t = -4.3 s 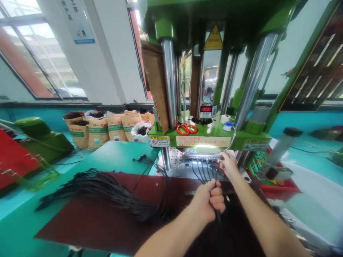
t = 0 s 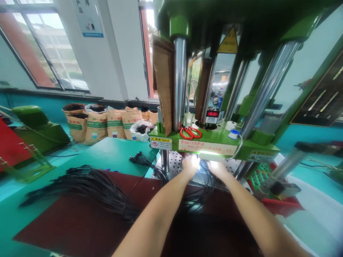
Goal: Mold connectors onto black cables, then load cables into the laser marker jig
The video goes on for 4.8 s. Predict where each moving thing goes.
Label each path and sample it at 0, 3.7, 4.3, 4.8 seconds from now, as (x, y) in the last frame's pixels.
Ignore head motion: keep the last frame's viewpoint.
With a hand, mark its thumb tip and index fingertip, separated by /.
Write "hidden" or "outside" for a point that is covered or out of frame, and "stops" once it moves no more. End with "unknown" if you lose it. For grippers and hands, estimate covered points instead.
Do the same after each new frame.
black cable bunch: (200, 191) (197, 204) stops
left hand: (195, 158)/(194, 159) outside/(130, 245) outside/(128, 248) outside/(127, 252)

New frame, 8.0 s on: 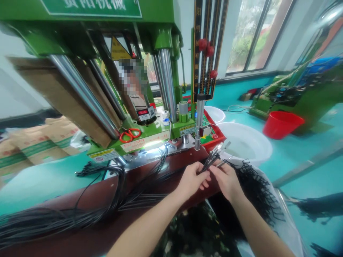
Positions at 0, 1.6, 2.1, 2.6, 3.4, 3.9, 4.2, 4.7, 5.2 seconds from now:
black cable bunch: (196, 174) (206, 194) (195, 187) (207, 195) (211, 206) (180, 188) (171, 196) (178, 204) (186, 206)
metal connector jig bar: hidden hidden hidden hidden hidden hidden (175, 154) (189, 162) (191, 160)
left hand: (211, 172)/(207, 174) (221, 189)/(217, 190) (207, 184)/(204, 182) unknown
right hand: (209, 166)/(209, 165) (216, 168)/(207, 170) (222, 164)/(218, 174) (216, 190)/(217, 197) (203, 181)/(193, 175) (187, 155)/(182, 151) (182, 154)/(177, 153) (196, 175)/(192, 168) (197, 171)/(195, 166)

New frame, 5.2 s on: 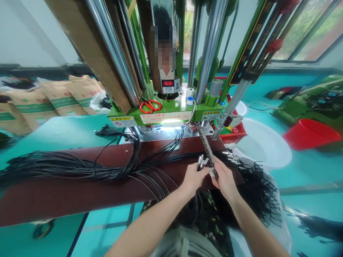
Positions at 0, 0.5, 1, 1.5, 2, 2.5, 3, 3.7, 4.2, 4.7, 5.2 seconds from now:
black cable bunch: (197, 191) (195, 188) (192, 189) (192, 188) (191, 190) (188, 190) (189, 190) (184, 193) (182, 194) (183, 197) (167, 204)
metal connector jig bar: (207, 148) (208, 151) (201, 151) (203, 151) (201, 152) (202, 151) (199, 154) (199, 158) (196, 160) (195, 161) (198, 160)
left hand: (213, 167)/(206, 171) (206, 161)/(202, 165) (207, 164)/(202, 169) (198, 155)/(195, 161) (203, 159)/(199, 165) (188, 151)/(190, 156) (194, 157)/(195, 163) (187, 154)/(185, 161) (189, 156)/(186, 163) (189, 158)/(185, 165) (128, 160)/(133, 174)
right hand: (215, 162)/(210, 156) (215, 161)/(212, 154) (209, 165)/(207, 157) (211, 162)/(208, 156) (210, 164)/(207, 157) (211, 163)/(207, 157) (207, 165)/(204, 159) (207, 165)/(203, 160) (206, 167)/(202, 161) (206, 171)/(201, 163) (209, 168)/(204, 161)

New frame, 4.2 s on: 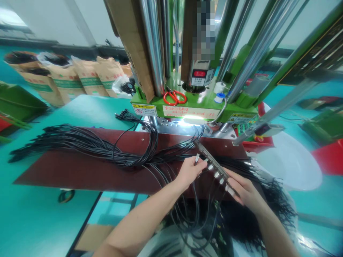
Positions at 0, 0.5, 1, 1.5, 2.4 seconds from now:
black cable bunch: (197, 200) (197, 202) (185, 208) (195, 204) (198, 198)
left hand: (209, 161)/(203, 167) (208, 163)/(202, 168) (149, 154)/(151, 169) (204, 162)/(198, 169) (209, 186)/(204, 186)

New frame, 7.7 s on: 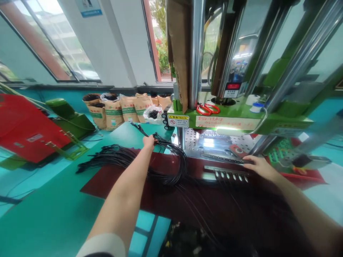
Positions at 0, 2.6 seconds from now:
black cable bunch: (230, 200) (221, 168)
metal connector jig bar: (226, 171) (219, 141)
left hand: (154, 135)/(154, 136) (210, 138)/(206, 139)
right hand: (244, 165)/(242, 160) (227, 140)/(229, 140)

